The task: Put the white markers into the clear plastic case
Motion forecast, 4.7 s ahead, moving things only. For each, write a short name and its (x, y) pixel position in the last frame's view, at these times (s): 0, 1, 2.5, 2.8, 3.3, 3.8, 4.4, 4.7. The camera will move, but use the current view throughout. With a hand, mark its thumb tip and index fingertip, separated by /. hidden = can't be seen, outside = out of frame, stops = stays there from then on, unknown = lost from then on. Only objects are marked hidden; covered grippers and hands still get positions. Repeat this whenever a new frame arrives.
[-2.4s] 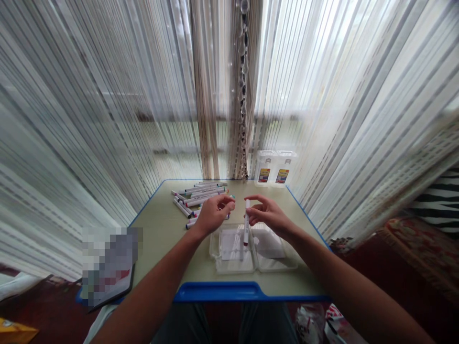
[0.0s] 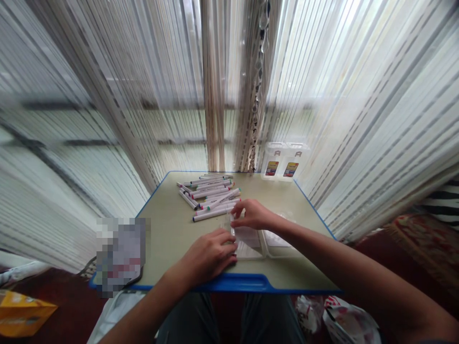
white marker with dark band: (188, 199) (188, 199) hidden (175, 206) (192, 172) (246, 203) (245, 192) (250, 190)
left hand: (236, 259)/(238, 255) (239, 257)/(236, 258) (188, 196)/(179, 194) (184, 197)/(177, 194) (195, 174)/(194, 171) (251, 205)/(251, 203) (238, 191)/(239, 192) (241, 195)/(242, 198)
right hand: (232, 226)/(232, 217) (232, 226)/(233, 215) (267, 186)/(267, 188) (267, 186)/(266, 188) (265, 184)/(266, 187) (254, 195)/(254, 203) (259, 190)/(257, 194) (264, 185)/(262, 186)

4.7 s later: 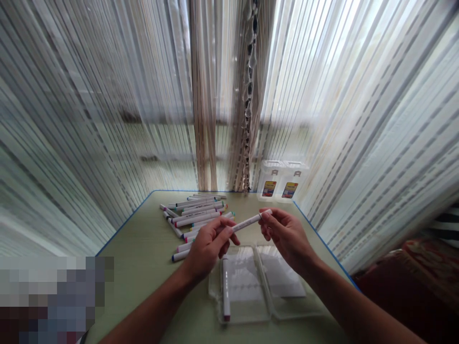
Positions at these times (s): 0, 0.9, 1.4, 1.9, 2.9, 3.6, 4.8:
white marker with dark band: (246, 223) (249, 229) (253, 233) (252, 236) (256, 231) (254, 235) (251, 245)
left hand: (235, 228)/(236, 229) (226, 227)/(235, 224) (234, 240)/(238, 230) (233, 238)/(235, 238) (233, 228)/(235, 230) (241, 240)/(238, 237) (244, 249)/(247, 247)
right hand: (263, 214)/(260, 215) (252, 229)/(250, 230) (256, 228)/(262, 236) (254, 231)/(262, 237) (254, 231)/(260, 234) (251, 235)/(254, 238) (243, 249)/(248, 248)

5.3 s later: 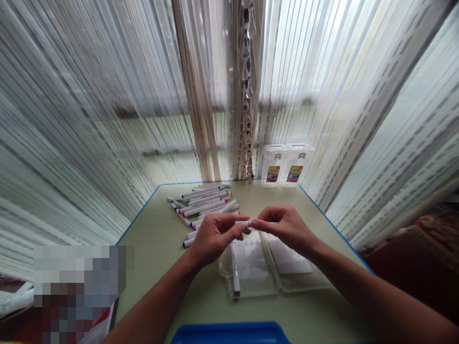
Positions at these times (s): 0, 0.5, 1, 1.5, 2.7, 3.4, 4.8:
white marker with dark band: (257, 224) (259, 224) (257, 223) (256, 226) (254, 229) (251, 226) (243, 217)
left hand: (247, 226)/(250, 218) (244, 232)/(248, 222) (246, 224)/(246, 221) (249, 228)/(242, 229) (255, 232)/(253, 229) (251, 227)/(247, 226) (239, 215)/(240, 215)
right hand: (250, 227)/(256, 229) (255, 224)/(263, 230) (252, 222)/(259, 229) (250, 229)/(254, 229) (249, 232)/(251, 233) (250, 233)/(248, 228) (256, 220)/(248, 217)

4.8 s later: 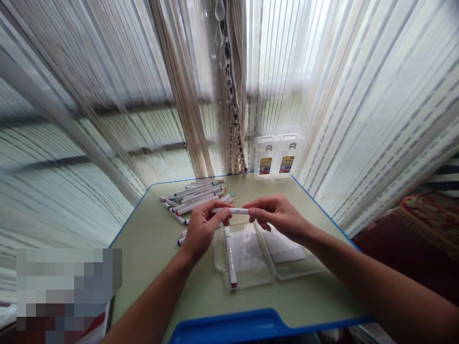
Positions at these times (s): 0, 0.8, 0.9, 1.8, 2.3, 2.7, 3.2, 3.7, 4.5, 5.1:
white marker with dark band: (236, 211) (236, 206) (237, 206) (238, 199) (239, 200) (240, 204) (244, 211) (249, 220) (240, 208) (237, 200)
left hand: (231, 210)/(233, 210) (221, 204)/(224, 204) (221, 204)/(224, 204) (220, 204)/(226, 199) (220, 208)/(229, 197) (223, 209)/(231, 203) (236, 215)/(233, 215) (244, 226)/(245, 223) (228, 209)/(231, 208) (215, 201)/(222, 198)
right hand: (248, 213)/(241, 211) (253, 209)/(244, 202) (254, 206)/(243, 202) (259, 192)/(254, 195) (262, 189)/(255, 193) (259, 194)/(258, 199) (250, 211)/(252, 211) (244, 227)/(251, 223) (251, 208)/(245, 207) (261, 192)/(252, 194)

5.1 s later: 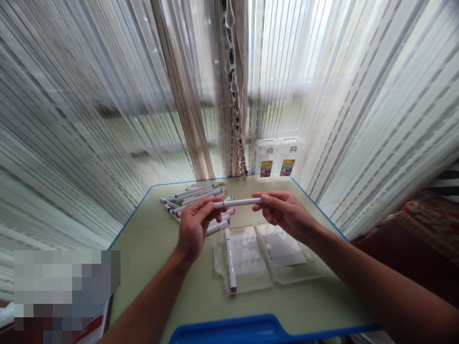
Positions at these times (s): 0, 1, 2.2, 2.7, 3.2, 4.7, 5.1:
white marker with dark band: (237, 203) (241, 204) (251, 223) (248, 223) (242, 215) (242, 203) (244, 203)
left hand: (216, 203)/(223, 200) (222, 207)/(229, 204) (248, 228)/(248, 223) (245, 226)/(245, 223) (233, 214)/(235, 213) (223, 209)/(233, 200) (229, 213)/(236, 202)
right hand: (262, 195)/(253, 197) (263, 193)/(258, 197) (246, 228)/(250, 225) (246, 224)/(247, 224) (251, 217)/(245, 215) (264, 193)/(257, 196) (264, 193)/(259, 197)

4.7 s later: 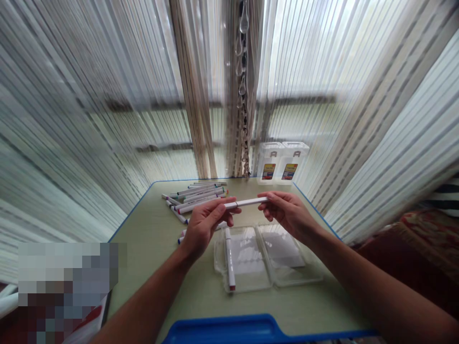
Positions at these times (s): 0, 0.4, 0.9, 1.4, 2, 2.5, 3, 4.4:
white marker with dark band: (245, 203) (247, 203) (252, 210) (253, 220) (252, 218) (245, 209) (244, 205) (247, 203)
left hand: (226, 207)/(236, 199) (232, 211)/(240, 202) (238, 214)/(239, 212) (247, 226)/(241, 223) (244, 221)/(245, 216) (231, 208)/(234, 207) (226, 202)/(230, 201) (231, 207)/(238, 202)
right hand: (267, 194)/(260, 197) (267, 194)/(261, 198) (257, 212)/(254, 211) (250, 226)/(254, 224) (251, 222)/(251, 221) (257, 212)/(249, 206) (264, 205)/(253, 200) (265, 197)/(262, 199)

